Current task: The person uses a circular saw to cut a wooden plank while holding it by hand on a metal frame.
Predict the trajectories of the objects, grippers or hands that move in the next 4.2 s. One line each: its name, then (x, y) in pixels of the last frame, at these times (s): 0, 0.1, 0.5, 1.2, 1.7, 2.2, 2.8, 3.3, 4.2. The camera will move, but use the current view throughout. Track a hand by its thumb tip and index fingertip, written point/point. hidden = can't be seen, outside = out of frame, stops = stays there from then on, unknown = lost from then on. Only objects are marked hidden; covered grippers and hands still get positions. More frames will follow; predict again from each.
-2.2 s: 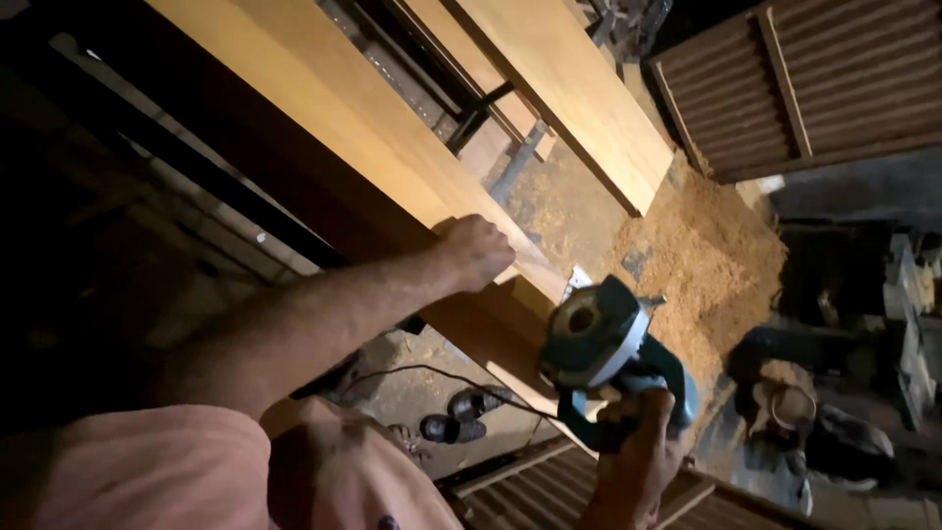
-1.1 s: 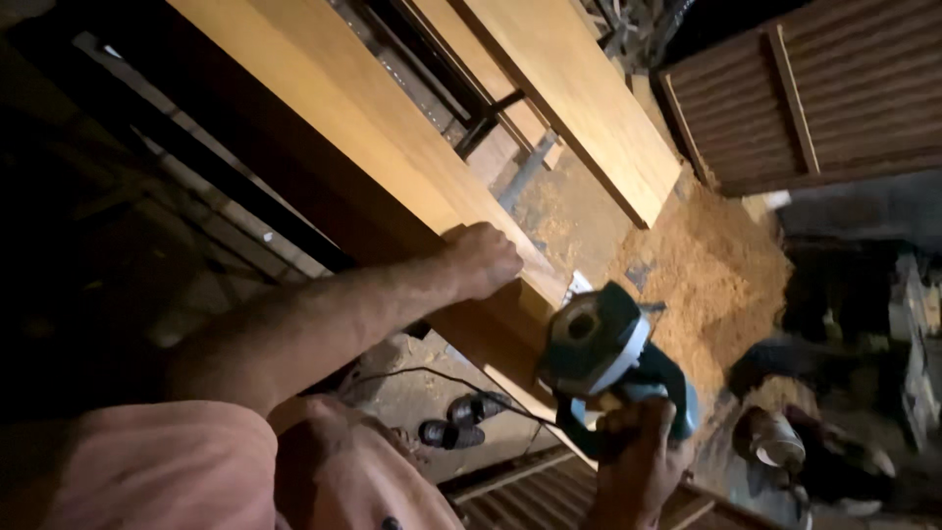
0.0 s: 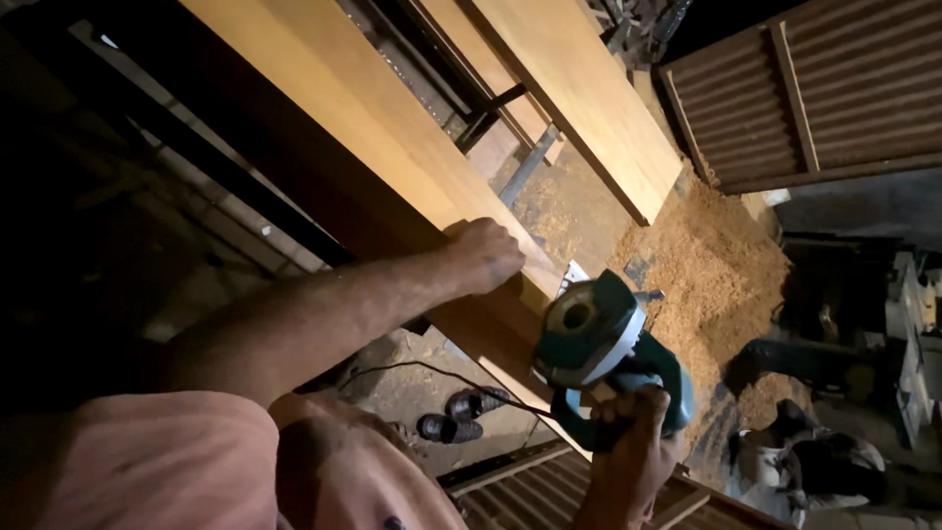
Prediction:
teal circular saw: (606, 355) (607, 361) (616, 372) (629, 378) (616, 380) (636, 465) outside outside (570, 372)
left hand: (509, 266)/(504, 268) (506, 266)/(501, 267) (498, 270)/(496, 269) (395, 206)/(411, 168) (408, 242)/(417, 209) (474, 301)/(489, 271) outside (510, 317)/(519, 307) (386, 242)/(394, 216)
right hand: (666, 398)/(642, 397) (665, 400)/(642, 399) (677, 411)/(657, 405) (648, 417)/(631, 417) (652, 413)/(624, 418) (654, 452)/(628, 458) (636, 484)/(614, 487) (639, 479)/(618, 479) (596, 409)/(565, 417)

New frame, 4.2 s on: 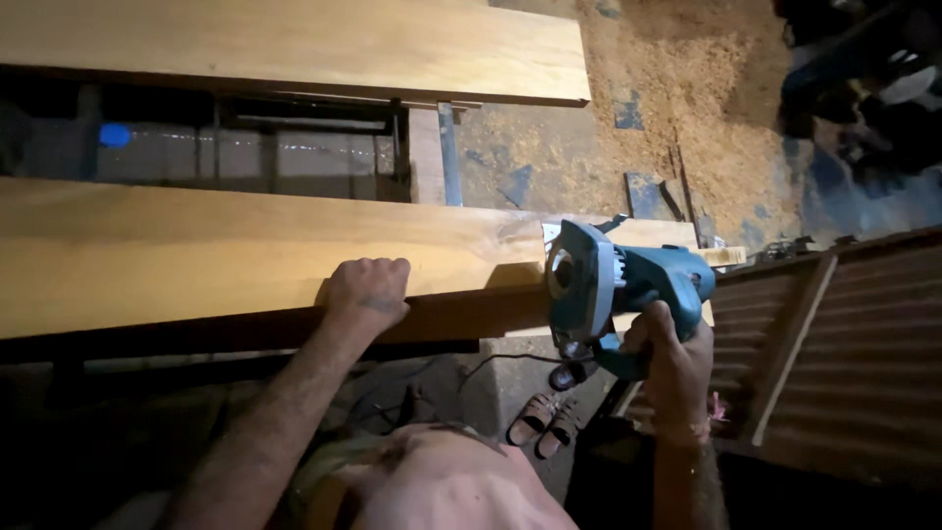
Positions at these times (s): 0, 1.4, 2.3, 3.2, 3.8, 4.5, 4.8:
teal circular saw: (618, 291) (613, 289) (607, 287) (606, 285) (600, 283) (594, 284) (592, 280)
left hand: (404, 306)/(393, 282) (412, 295)/(414, 283) (416, 290)/(420, 284) (424, 285)/(425, 280) (421, 283)/(426, 280) (423, 280)/(426, 280) (425, 276)/(428, 277)
right hand: (660, 306)/(643, 328) (659, 301)/(643, 313) (661, 296)/(639, 316) (657, 291)/(639, 302) (657, 292)/(639, 306) (651, 290)/(634, 304) (649, 288)/(632, 298)

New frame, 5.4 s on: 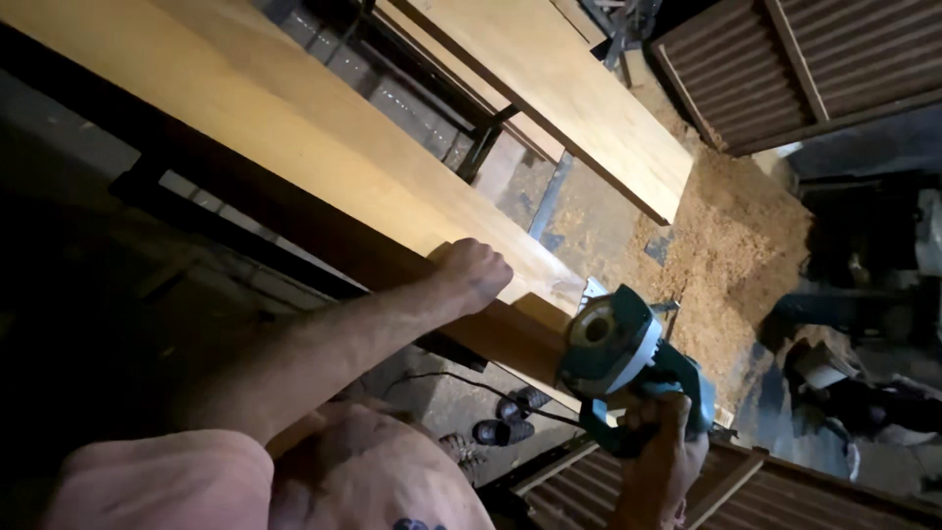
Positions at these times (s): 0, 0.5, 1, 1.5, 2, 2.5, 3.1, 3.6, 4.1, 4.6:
teal circular saw: (631, 365) (629, 368) (632, 357) (627, 356) (624, 353) (620, 342) (621, 339) (616, 348) (615, 340) (608, 337)
left hand: (487, 279)/(487, 282) (491, 277)/(491, 278) (493, 280)/(492, 281) (500, 276)/(498, 275) (499, 276)/(496, 277) (502, 273)/(499, 275) stops
right hand: (684, 402)/(657, 407) (685, 397)/(660, 405) (691, 393)/(667, 396) (687, 389)/(661, 395) (679, 384)/(655, 395) (678, 379)/(653, 382) (680, 371)/(656, 375) (674, 376)/(650, 387) (674, 368)/(650, 375) (673, 372)/(646, 386)

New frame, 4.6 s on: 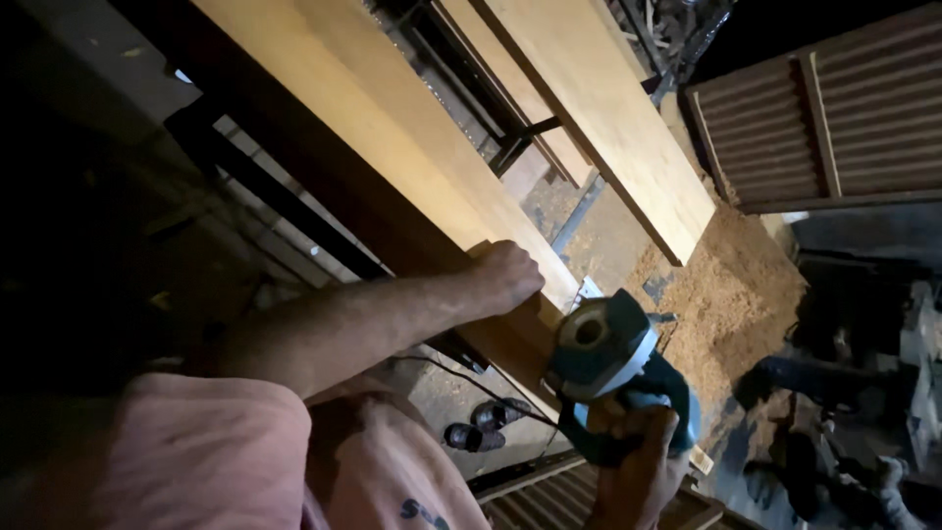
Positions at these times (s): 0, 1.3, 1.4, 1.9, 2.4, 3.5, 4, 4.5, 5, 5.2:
teal circular saw: (618, 371) (620, 370) (621, 373) (622, 358) (624, 364) (619, 359) (612, 364) (617, 347) (614, 357) (610, 341)
left hand: (524, 286)/(522, 288) (463, 237)/(466, 237) (461, 231)/(463, 230) (466, 237)/(469, 235) (476, 237)/(474, 236) (474, 236)/(473, 237) (480, 236)/(478, 235) (481, 239)/(482, 237) (485, 236)/(484, 233) (490, 236)/(484, 235)
right hand: (675, 417)/(646, 425) (675, 408)/(648, 412) (672, 409)/(648, 408) (673, 401)/(648, 407) (676, 400)/(651, 404) (665, 394)/(642, 400) (666, 400)/(640, 403) (666, 390)/(645, 385) stops

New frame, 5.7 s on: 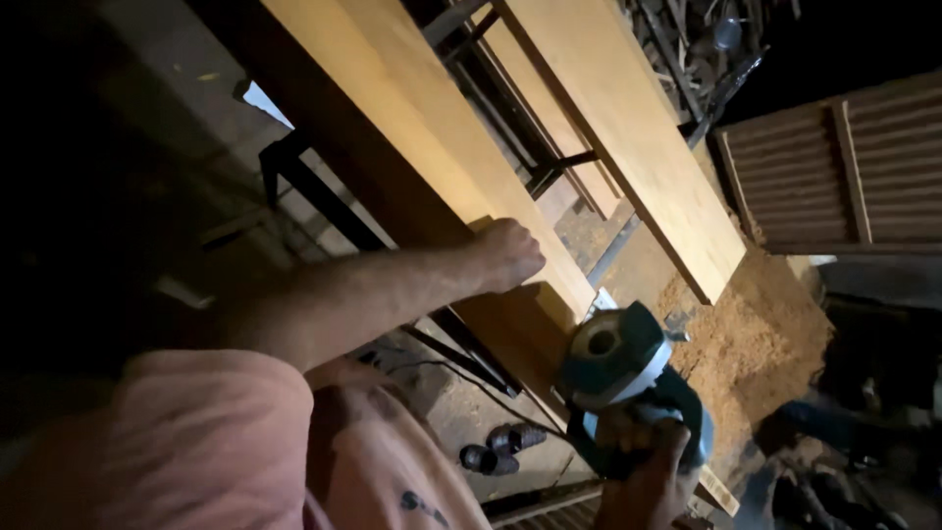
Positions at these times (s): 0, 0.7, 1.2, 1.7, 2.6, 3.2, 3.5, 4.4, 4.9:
left hand: (515, 265)/(510, 265) (517, 262)/(511, 263) (520, 261)/(517, 263) (518, 266)/(512, 265) (505, 272)/(505, 267) (470, 252)/(471, 247) (473, 250)/(474, 244) (484, 252)/(485, 248) (491, 246)/(491, 247)

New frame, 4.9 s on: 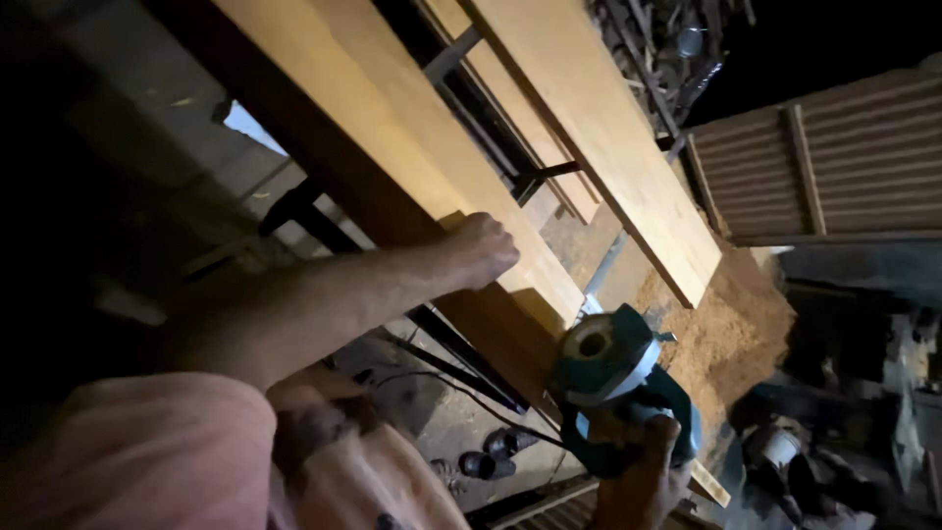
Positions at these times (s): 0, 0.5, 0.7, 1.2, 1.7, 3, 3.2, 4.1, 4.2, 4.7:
teal circular saw: (621, 386) (619, 371) (623, 379) (614, 372) (616, 366) (613, 365) (605, 359) (608, 352) stops
left hand: (483, 257)/(483, 257) (482, 257)/(481, 257) (481, 256)/(479, 255) (486, 258)/(485, 258) (491, 259)/(489, 258) (497, 255)/(494, 254) (498, 254)/(494, 253) (491, 251)/(489, 249) (467, 243)/(466, 233) (454, 230)/(456, 224)
right hand: (671, 417)/(652, 416) (664, 412)/(639, 415) (667, 413)/(648, 414) (660, 403)/(638, 399) (664, 407)/(639, 407) (656, 399)/(637, 400) (655, 392)/(630, 398) (656, 384)/(635, 386) stops

